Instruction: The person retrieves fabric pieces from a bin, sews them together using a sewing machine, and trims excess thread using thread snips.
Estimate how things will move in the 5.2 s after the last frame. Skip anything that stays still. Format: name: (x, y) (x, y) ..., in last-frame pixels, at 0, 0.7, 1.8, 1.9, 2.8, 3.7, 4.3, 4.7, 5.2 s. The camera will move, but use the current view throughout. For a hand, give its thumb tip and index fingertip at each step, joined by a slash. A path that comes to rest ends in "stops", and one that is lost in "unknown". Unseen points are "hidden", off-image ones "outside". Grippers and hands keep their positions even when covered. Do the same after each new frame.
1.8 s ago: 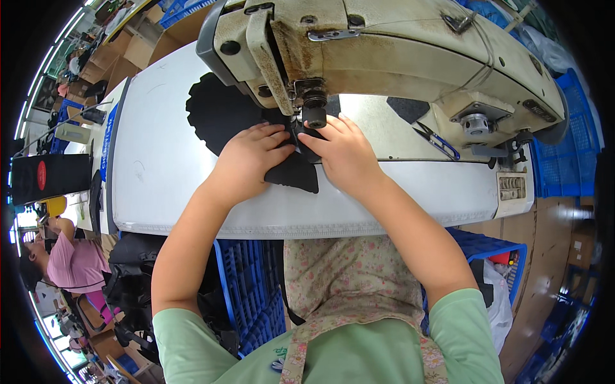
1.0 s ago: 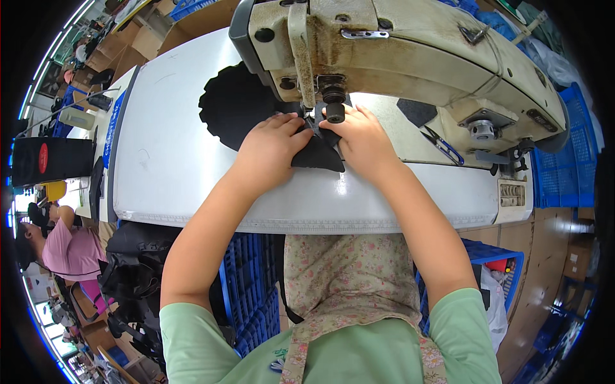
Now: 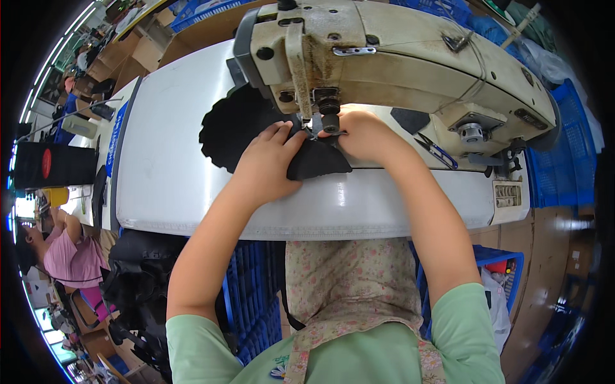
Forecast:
black fabric shoe upper: (261, 127) (268, 135) (268, 133) (268, 133) (265, 124) (266, 122) (268, 119) (269, 112) (255, 111)
left hand: (291, 180)/(301, 134) (306, 177)/(311, 137) (311, 171)/(313, 132) (311, 171)/(313, 132) (281, 160)/(297, 133) (275, 155)/(298, 135) (275, 150)/(297, 130) (270, 142)/(295, 120) (301, 173)/(285, 145)

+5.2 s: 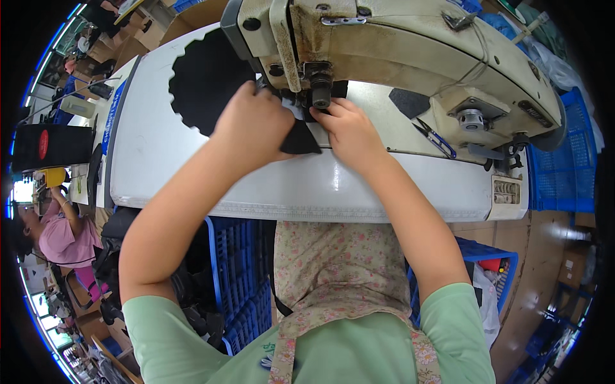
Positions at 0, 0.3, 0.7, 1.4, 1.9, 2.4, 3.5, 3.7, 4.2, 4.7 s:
black fabric shoe upper: (245, 88) (257, 105) (256, 106) (253, 102) (253, 95) (252, 87) (249, 89) (252, 89) (306, 99) (307, 101)
left hand: (289, 152)/(273, 123) (305, 145)/(296, 133) (279, 155)/(287, 128) (275, 147)/(282, 126) (270, 140)/(280, 118) (267, 127)/(275, 108) (297, 136)/(304, 123) (293, 142)/(302, 129) (272, 123)/(279, 109) (279, 128)/(284, 117)
right hand: (332, 126)/(314, 111) (328, 143)/(311, 132) (328, 144)/(311, 130) (326, 141)/(313, 123) (319, 140)/(311, 119) (314, 131)/(309, 107) (347, 108)/(339, 96) (340, 91)/(334, 85) (330, 135)/(318, 122) (328, 135)/(322, 122)

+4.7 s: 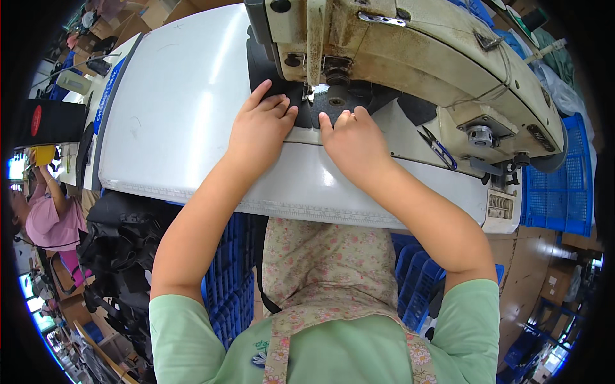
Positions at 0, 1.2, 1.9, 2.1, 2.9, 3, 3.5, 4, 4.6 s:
black fabric shoe upper: (317, 96) (324, 89) (335, 86) (337, 85) (335, 85) (336, 85) (335, 84) (334, 87) (339, 87)
left hand: (286, 120)/(291, 109) (280, 98)/(294, 92) (277, 87)/(294, 81) (272, 86)/(291, 80) (276, 86)/(292, 82) (277, 86)/(293, 81) (277, 86)/(291, 81) (278, 87)/(290, 83) (293, 81)/(295, 78)
right hand: (334, 133)/(330, 119) (331, 124)/(329, 117) (326, 118)/(325, 112) (325, 117)/(323, 109) (326, 121)/(323, 111) (326, 121)/(325, 113) (326, 121)/(325, 113) (326, 121)/(323, 111) (578, 141)/(581, 144)

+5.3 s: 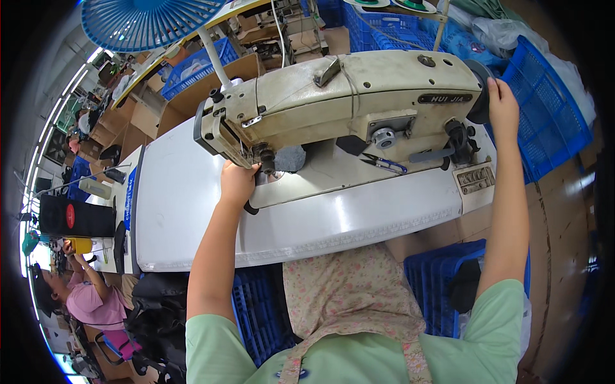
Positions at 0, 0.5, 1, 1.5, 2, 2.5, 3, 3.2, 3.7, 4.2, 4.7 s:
black fabric shoe upper: (286, 158) (290, 156) (288, 155) (198, 179) (195, 200) (196, 200) (214, 237) (211, 252) (228, 266) (235, 266) (253, 293)
blue-handled thread snips: (384, 163) (384, 163) (381, 162) (383, 170) (276, 193) (263, 177) (253, 254) (257, 272) (276, 300) (293, 280) (286, 262)
left hand: (255, 165)/(257, 163) (256, 164)/(258, 161) (252, 164)/(256, 157) (237, 202)/(236, 203) (239, 204)/(233, 198) (239, 207)/(232, 193) (261, 272)/(259, 264) (245, 307)/(233, 261) (231, 309)/(229, 278) (239, 310)/(235, 277) (239, 324)/(238, 290)
right hand: (489, 79)/(492, 78) (494, 104)/(490, 111) (397, 185)/(388, 170) (382, 178)/(380, 171) (273, 200)/(268, 187) (269, 191)/(260, 181) (249, 263)/(240, 246) (259, 274)/(245, 264) (277, 299)/(265, 294) (282, 291)/(280, 278) (273, 283)/(279, 255)

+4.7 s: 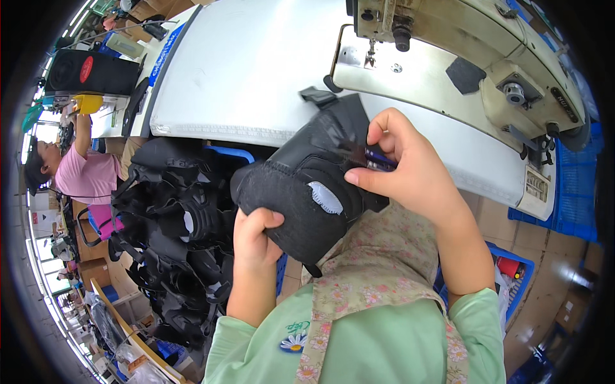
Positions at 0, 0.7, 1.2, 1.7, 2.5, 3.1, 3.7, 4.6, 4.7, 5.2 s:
black fabric shoe upper: (312, 182) (362, 229) (365, 233) (371, 240) (373, 242) (374, 244) (379, 238) (384, 228) (386, 227) (395, 214)
blue-handled thread snips: (370, 157) (416, 208) (422, 219) (428, 226) (436, 233) (437, 238) (449, 207) (453, 186) (459, 190) (494, 164)
left hand: (273, 220)/(285, 174) (352, 224)/(353, 187) (352, 233)/(365, 193) (356, 237)/(367, 205) (357, 241)/(371, 214) (356, 243)/(371, 220) (358, 231)/(369, 198) (329, 230)/(346, 200) (287, 221)/(346, 200) (326, 208)/(379, 197)
right hand: (353, 177)/(372, 144) (393, 219)/(409, 195) (396, 232)/(411, 212) (399, 240)/(414, 218) (402, 246)/(417, 224) (402, 249)/(413, 232) (414, 230)/(421, 205) (421, 217)/(421, 189) (427, 220)/(428, 196) (462, 162)/(475, 138)

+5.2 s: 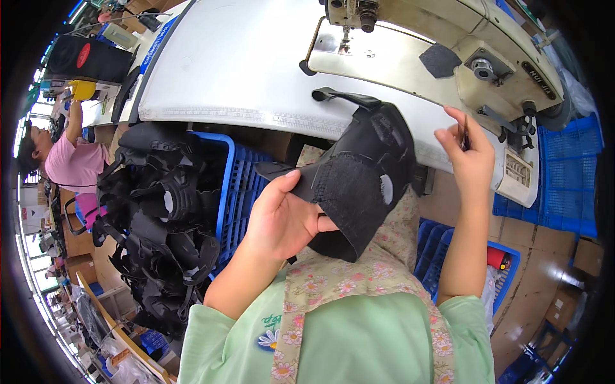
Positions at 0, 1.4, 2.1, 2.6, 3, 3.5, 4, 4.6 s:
black fabric shoe upper: (360, 178) (349, 171) (318, 137) (340, 170) (331, 163) (334, 162) (325, 167) (318, 164)
blue-handled thread snips: (465, 136) (458, 170) (417, 116) (422, 112) (422, 127) (424, 128) (420, 128) (418, 129)
left hand: (291, 170)/(344, 162) (272, 176)/(322, 163) (229, 160)/(250, 139) (283, 187)/(313, 161) (310, 211)/(317, 170) (312, 206)/(319, 169) (305, 206)/(314, 172) (318, 219)/(320, 177)
right hand: (432, 134)/(445, 112) (455, 172)/(450, 154) (380, 137)/(400, 114) (376, 136)/(408, 122) (382, 147)/(409, 135) (388, 142)/(411, 137) (382, 142)/(405, 138) (380, 143)/(405, 137)

